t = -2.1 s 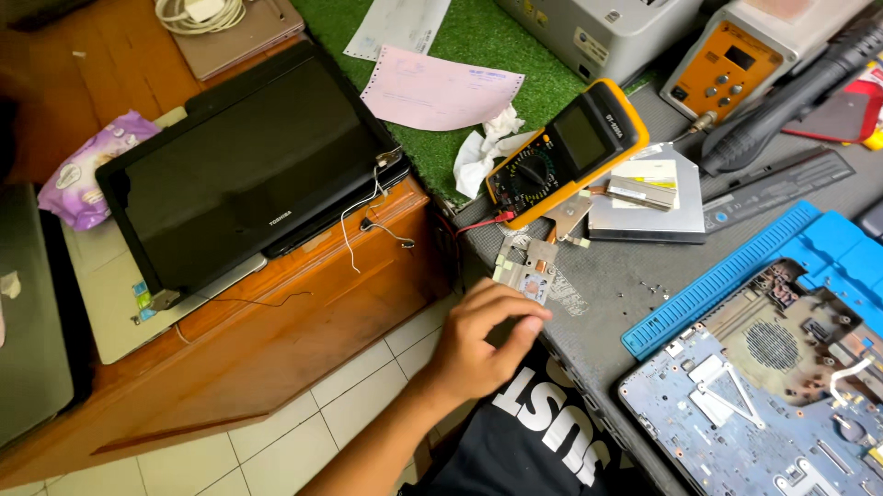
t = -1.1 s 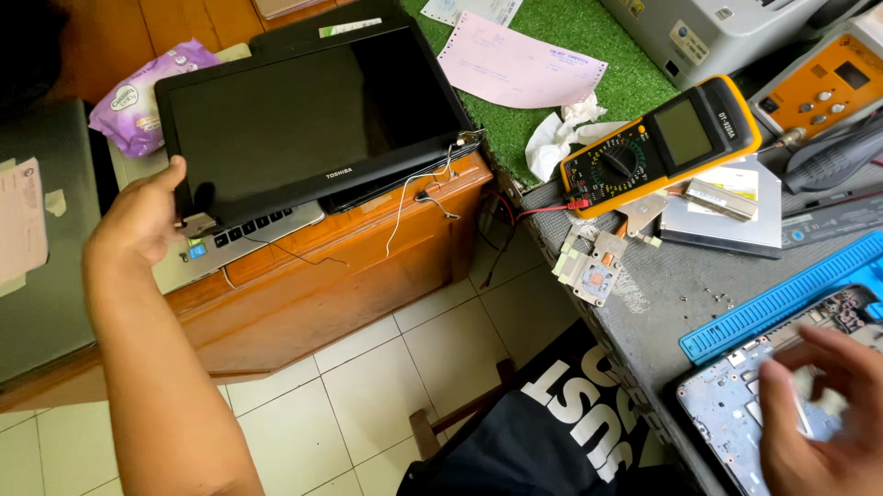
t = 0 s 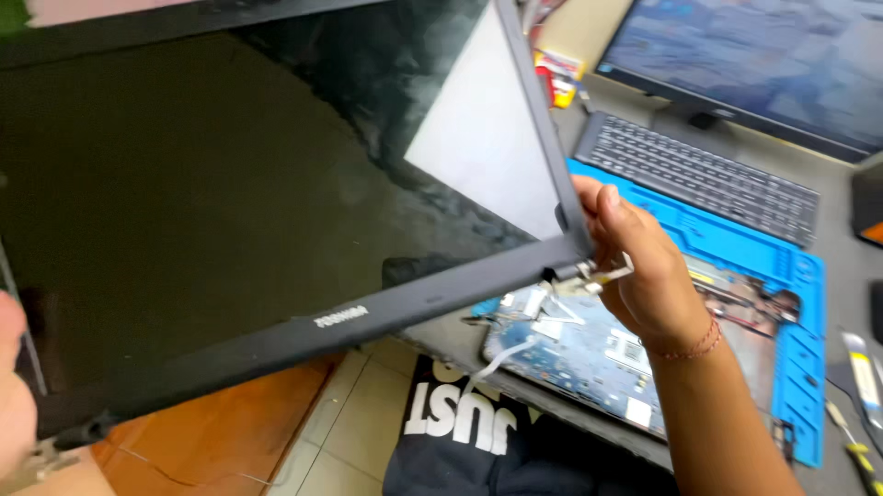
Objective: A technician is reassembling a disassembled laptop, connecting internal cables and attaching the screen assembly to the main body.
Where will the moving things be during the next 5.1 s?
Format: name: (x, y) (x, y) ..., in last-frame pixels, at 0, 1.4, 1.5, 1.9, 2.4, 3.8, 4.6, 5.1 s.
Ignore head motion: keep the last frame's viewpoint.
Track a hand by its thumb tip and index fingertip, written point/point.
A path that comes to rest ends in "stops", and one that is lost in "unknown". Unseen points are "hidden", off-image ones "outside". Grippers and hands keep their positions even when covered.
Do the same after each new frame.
Toshiba laptop screen assembly: (276, 200) (844, 199) (849, 196) (849, 204) outside (866, 208) (791, 180) (756, 172)
laptop base with blue motherboard: (635, 351) (661, 344) (660, 344) (659, 341) (714, 337) hidden (540, 383) (603, 373)
gray display cable with connector: hidden outside outside outside outside outside (808, 395) (774, 377)
left hand: outside (498, 392)/(460, 344) (500, 398)/(456, 340) (480, 359)/(455, 318) (517, 358)/(520, 310) unknown
right hand: (605, 190)/(533, 182) outside outside outside outside outside outside outside

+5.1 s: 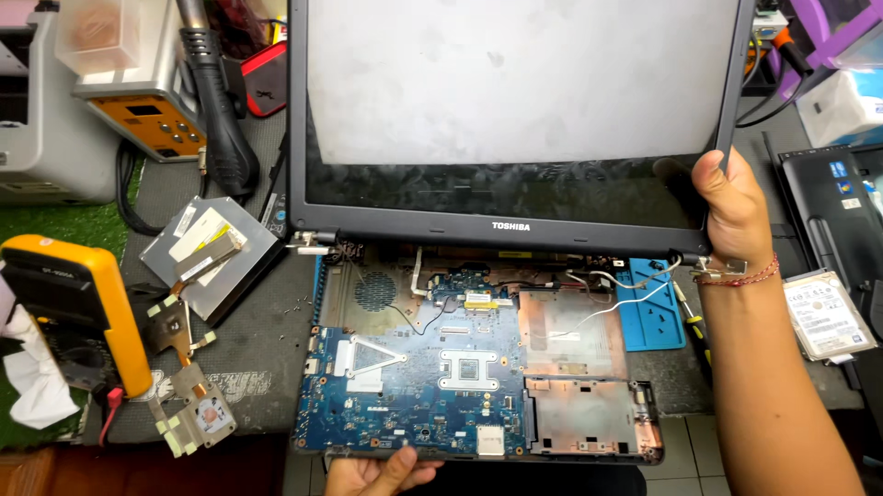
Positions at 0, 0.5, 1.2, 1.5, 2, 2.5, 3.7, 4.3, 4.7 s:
Toshiba laptop screen assembly: (513, 96) (525, 91) (509, 110) (511, 99) (503, 92) (484, 98) (480, 119) (494, 142) (494, 151)
laptop base with blue motherboard: (476, 351) (484, 336) (470, 324) stops
gray display cable with connector: (621, 282) (632, 274) (598, 274) (571, 245) (567, 238) (567, 241) (574, 247) stops
left hand: (412, 446)/(402, 430) (430, 429)/(439, 461) (311, 215)/(329, 190) (333, 190)/(337, 201) (333, 184)/(338, 182) (327, 185)/(322, 160) (284, 163)/(317, 142) (274, 169)/(303, 139) (272, 183)/(305, 190)
right hand: (703, 153)/(674, 141) (717, 142)/(696, 151) (668, 150)/(655, 128) (649, 136)/(642, 113) (630, 120)/(627, 111) (629, 111)/(623, 102) (699, 142)/(647, 161) (699, 156)/(663, 139) (705, 174)/(695, 133)

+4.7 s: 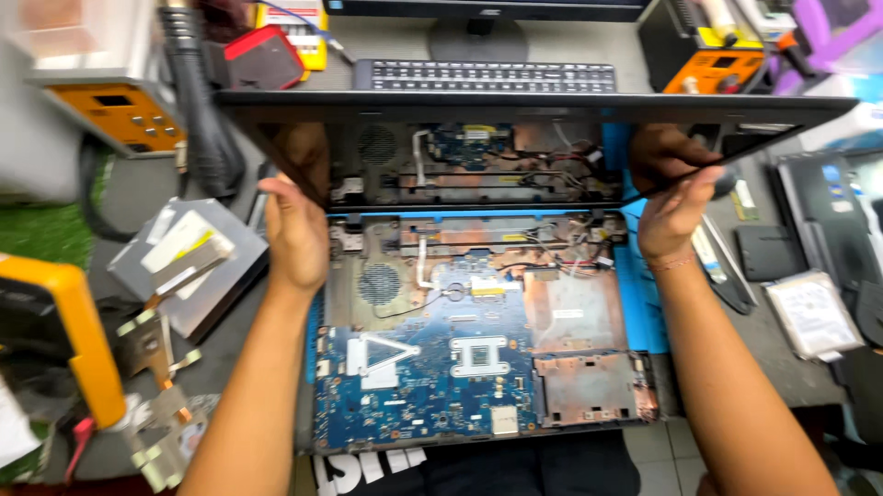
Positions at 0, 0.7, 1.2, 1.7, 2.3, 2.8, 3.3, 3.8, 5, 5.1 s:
Toshiba laptop screen assembly: (504, 152) (479, 160) (478, 158) stops
gray display cable with connector: (586, 251) (582, 262) (569, 312) (572, 301) (569, 304) stops
left hand: (264, 186)/(299, 192) (273, 186)/(293, 130) (269, 192)/(289, 142) (269, 194)/(292, 145) (270, 190)/(291, 142) (274, 189)/(286, 140) (272, 190)/(284, 140) (272, 188)/(284, 137) stops
right hand: (713, 178)/(701, 135) (598, 290)/(598, 275) (586, 338)/(573, 318) (593, 261)/(582, 251) (567, 267)/(564, 258) (588, 263)/(588, 258) (590, 260)/(590, 259) (591, 261)/(589, 256) (590, 263)/(588, 260) (585, 265)/(583, 264)

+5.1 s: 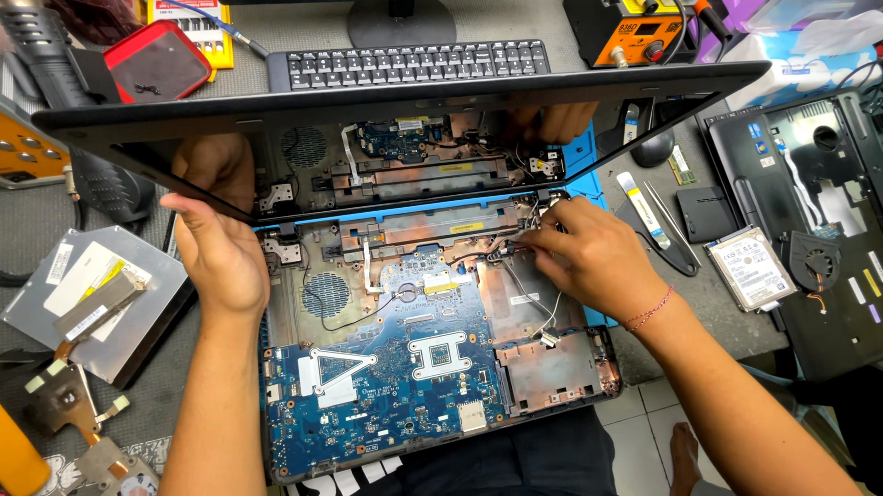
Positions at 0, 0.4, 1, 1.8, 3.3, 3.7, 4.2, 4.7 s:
gray display cable with connector: (521, 289) (524, 270) (514, 247) (508, 264) (506, 245) (502, 286) (537, 266) (526, 273)
left hand: (172, 203)/(194, 142) (176, 204)/(187, 146) (173, 201)/(193, 139) (176, 202)/(193, 146) (181, 204)/(208, 149) (198, 217)/(220, 173) (176, 192)/(206, 134) (179, 199)/(208, 142)
right hand: (534, 244)/(532, 244) (522, 283)/(516, 267) (517, 257)/(509, 262) (523, 275)/(515, 288) (512, 239)/(503, 242) (500, 264)/(496, 241) (506, 251)/(504, 248) (491, 245)/(500, 245)

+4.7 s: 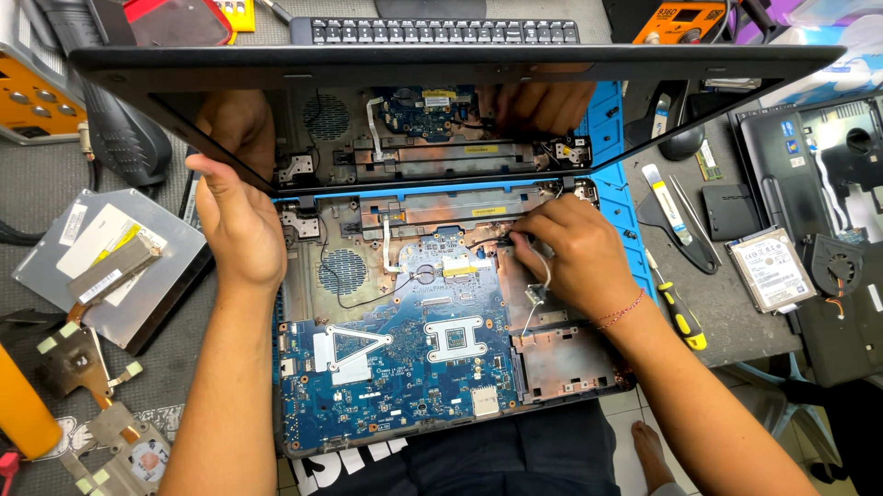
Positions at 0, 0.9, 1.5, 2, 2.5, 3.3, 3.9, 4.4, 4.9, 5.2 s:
right hand: (512, 231)/(520, 232) (517, 226)/(517, 231) (513, 237)/(514, 238) (521, 230)/(517, 229) (515, 235)/(516, 236) (530, 223)/(532, 225) (543, 235)/(537, 230) (551, 241)/(550, 228) (561, 262)/(548, 239) (584, 265)/(567, 241)

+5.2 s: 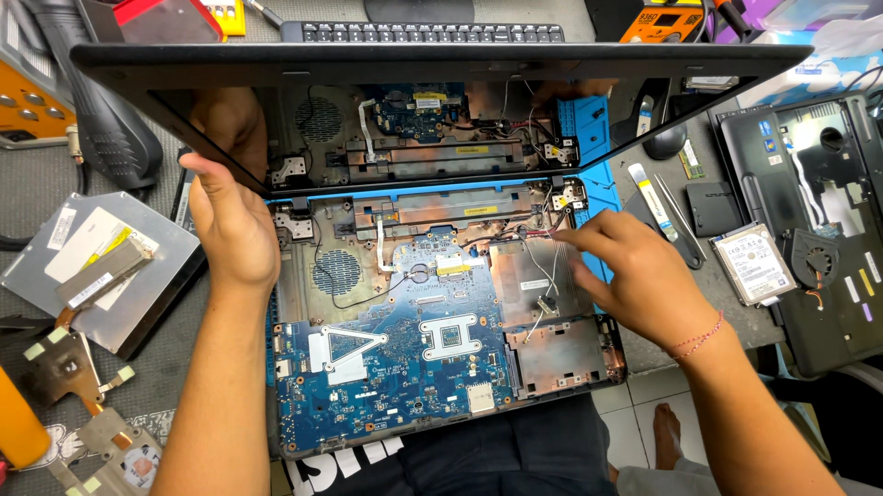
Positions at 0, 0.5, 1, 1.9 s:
gray display cable with connector: (533, 258) (526, 249) (488, 249) (484, 220)
right hand: (575, 263)/(558, 239) (526, 261)/(517, 261) (480, 251)/(480, 249) (483, 207)/(467, 201)

